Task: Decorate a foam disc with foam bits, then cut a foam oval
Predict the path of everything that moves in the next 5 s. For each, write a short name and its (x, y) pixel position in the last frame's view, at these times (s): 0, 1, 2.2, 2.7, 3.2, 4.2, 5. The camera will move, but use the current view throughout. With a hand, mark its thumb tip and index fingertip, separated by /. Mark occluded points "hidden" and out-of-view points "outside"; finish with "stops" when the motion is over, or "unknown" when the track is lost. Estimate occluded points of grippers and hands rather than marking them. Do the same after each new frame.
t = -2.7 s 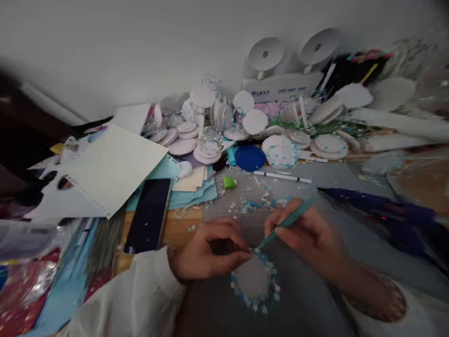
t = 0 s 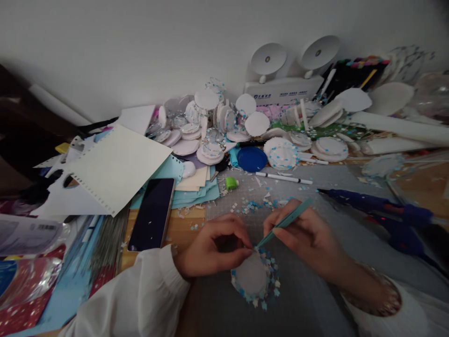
teal tweezers: (285, 224) (281, 223) (292, 207) (286, 221) (285, 217) (274, 258) (287, 260)
left hand: (255, 254)/(251, 254) (253, 253)/(252, 253) (256, 251)/(251, 252) (256, 254)/(249, 253) (249, 233)/(250, 235) (238, 233)/(242, 240) (221, 211)/(223, 223)
right hand: (275, 228)/(279, 230) (273, 228)/(273, 227) (284, 211)/(282, 211) (281, 219)/(280, 221) (276, 221)/(280, 218) (285, 262)/(265, 259) (281, 257)/(276, 260)

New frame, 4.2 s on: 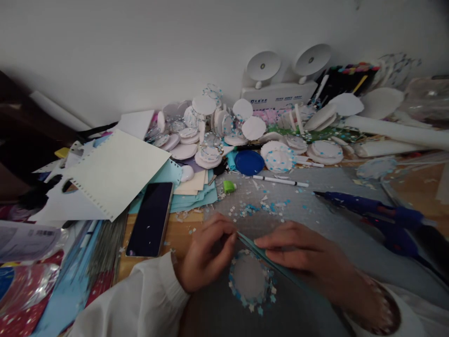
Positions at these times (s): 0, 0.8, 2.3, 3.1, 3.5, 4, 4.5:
teal tweezers: (270, 261) (282, 264) (282, 231) (280, 229) (284, 230) (349, 259) (277, 280)
left hand: (235, 237)/(239, 243) (219, 215)/(220, 227) (238, 235)/(236, 227) (234, 230)/(238, 231) (233, 229)/(236, 229) (224, 219)/(219, 240) (236, 233)/(232, 224)
right hand: (280, 265)/(260, 262) (277, 261)/(271, 263) (267, 233)/(284, 237) (267, 229)/(284, 233) (273, 229)/(290, 235) (313, 253)/(341, 263) (293, 291)/(271, 300)

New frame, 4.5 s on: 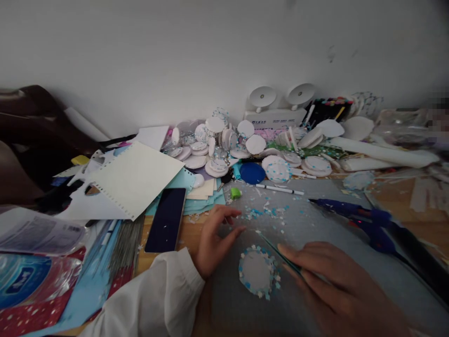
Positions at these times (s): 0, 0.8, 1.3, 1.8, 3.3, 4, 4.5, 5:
teal tweezers: (282, 256) (254, 262) (226, 258) (227, 258) (237, 255) (237, 256) (236, 259) (236, 261)
blue hot glue gun: (361, 217) (361, 217) hidden hidden (305, 219) (306, 222) (331, 221) (371, 220)
tiny white foam bit: (258, 232) (246, 224) (239, 220) (245, 220) (250, 221) (250, 221) (245, 219) (238, 219)
left hand: (247, 227)/(243, 220) (241, 223)/(238, 240) (243, 228)/(237, 243) (245, 231)/(239, 246) (254, 232)/(247, 247) (254, 233)/(248, 248) (249, 232)/(248, 246) (243, 229)/(244, 243)
right hand: (294, 264)/(279, 268) (265, 259)/(255, 262) unknown

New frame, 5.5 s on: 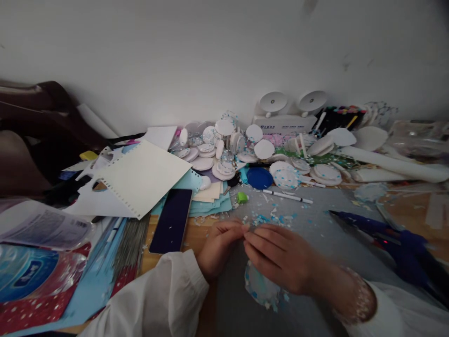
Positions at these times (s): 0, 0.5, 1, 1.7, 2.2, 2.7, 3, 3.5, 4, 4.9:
white foam disc with blue and white decorations: (262, 286) (262, 286) (266, 281) (266, 280) (266, 281) (268, 283) (267, 283) (267, 277) (263, 254) (260, 261)
teal tweezers: (250, 268) (299, 221) (297, 232) (294, 232) (294, 231) (285, 231) (278, 235) (298, 221) (318, 213) (293, 252)
tiny white foam bit: (259, 232) (272, 240) (267, 248) (266, 249) (266, 250) (266, 253) (265, 254) hidden hidden hidden
left hand: (250, 227)/(245, 244) (260, 246)/(247, 257) (260, 252)/(251, 261) (263, 250)/(253, 260) (263, 250)/(252, 261) (262, 255)/(252, 263) (263, 256)/(253, 266) (261, 248)/(252, 259) (270, 266)/(262, 228) (275, 292)/(269, 235)
right hand: (258, 256)/(246, 251) (293, 222)/(291, 223) (289, 236)/(288, 235) (285, 238)/(284, 236) (287, 235)/(286, 234) (280, 230)/(280, 236) (276, 229)/(274, 236) (296, 217)/(292, 221) (300, 218)/(301, 222) (279, 255)/(265, 243)

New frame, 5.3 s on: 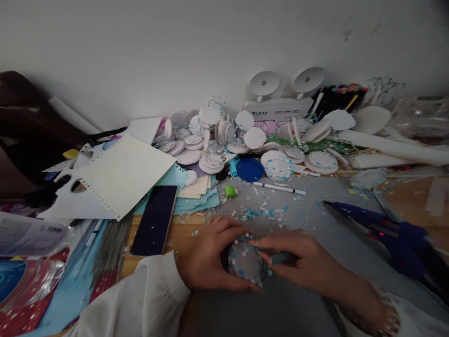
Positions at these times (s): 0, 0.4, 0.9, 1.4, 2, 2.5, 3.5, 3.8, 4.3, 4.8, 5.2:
white foam disc with blue and white decorations: (246, 260) (245, 257) (248, 251) (251, 266) (251, 262) (247, 259) (247, 250) (245, 250) (250, 252) (252, 261) (247, 250)
teal tweezers: (282, 257) (278, 249) (289, 240) (286, 246) (287, 246) (285, 245) (284, 253) (280, 256) (290, 230) (283, 239) (289, 230)
left hand: (257, 294)/(253, 234) (255, 293)/(253, 232) (253, 290)/(248, 216) (245, 250)/(246, 252) (245, 248)/(246, 250) (244, 247)/(246, 250) (245, 242)/(242, 252) (244, 237)/(241, 249) (249, 290)/(249, 220) (252, 306)/(254, 231) (247, 288)/(246, 223)
right hand: (267, 258)/(248, 246) (262, 251)/(248, 232) (263, 247)/(271, 258) (263, 258)/(271, 266) (261, 259)/(273, 268) (259, 255)/(269, 265) (262, 253)/(263, 261) (261, 252)/(262, 259) (268, 239)/(273, 251) (263, 251)/(272, 263) (267, 234)/(264, 249)

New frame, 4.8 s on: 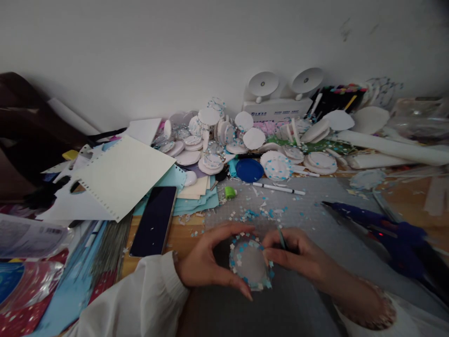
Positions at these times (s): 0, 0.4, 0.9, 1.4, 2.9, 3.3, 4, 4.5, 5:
white foam disc with blue and white decorations: (251, 262) (246, 251) (248, 253) (252, 257) (253, 257) (252, 250) (252, 238) (249, 246) (250, 234)
teal tweezers: (283, 241) (288, 232) (292, 234) (289, 234) (298, 235) (292, 237) (299, 232) (286, 245) (293, 233)
left hand: (251, 308)/(254, 232) (247, 289)/(246, 224) (237, 276)/(250, 224) (248, 301)/(255, 232) (226, 228)/(228, 247) (237, 239)/(238, 253) (234, 228)/(242, 233) (235, 233)/(236, 249) (227, 223)/(239, 231)
right hand: (263, 252)/(272, 265) (267, 235)/(264, 250) (267, 243)/(268, 254) (263, 244)/(267, 258) (273, 244)/(274, 259) (265, 242)/(269, 257) (270, 233)/(271, 248) (259, 244)/(273, 263) (267, 231)/(267, 243)

